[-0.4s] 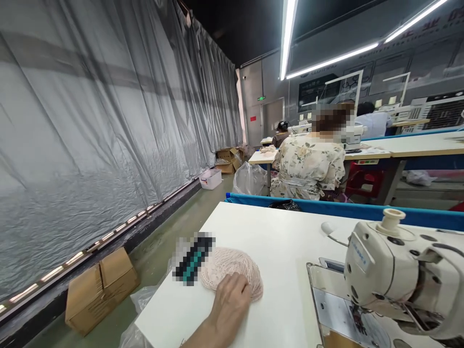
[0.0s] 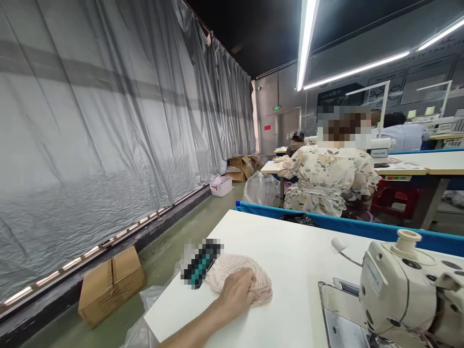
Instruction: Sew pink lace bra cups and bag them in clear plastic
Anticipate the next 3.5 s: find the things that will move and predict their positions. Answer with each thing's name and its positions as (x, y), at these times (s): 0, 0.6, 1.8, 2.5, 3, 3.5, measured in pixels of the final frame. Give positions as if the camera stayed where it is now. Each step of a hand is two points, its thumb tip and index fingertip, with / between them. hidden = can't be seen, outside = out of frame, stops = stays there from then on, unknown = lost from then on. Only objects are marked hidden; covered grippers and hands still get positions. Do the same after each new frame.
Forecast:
pink lace bra cup piece: (242, 277) (240, 279) (243, 284) (243, 286) outside outside
left hand: (251, 290)/(253, 286) (256, 291)/(243, 285) (251, 291)/(260, 287) (235, 261)/(241, 263) outside outside

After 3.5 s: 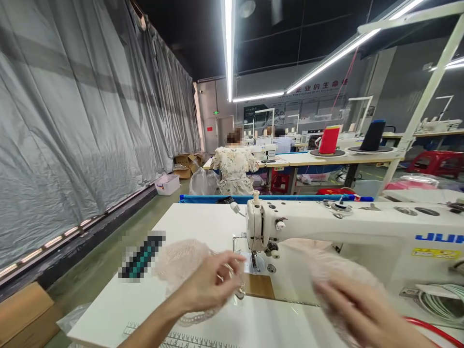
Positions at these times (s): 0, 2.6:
pink lace bra cup piece: (201, 304) (233, 264)
sheer pale pink fabric piece: (339, 280) (431, 293)
right hand: (322, 292)/(331, 311) (440, 258)/(432, 276)

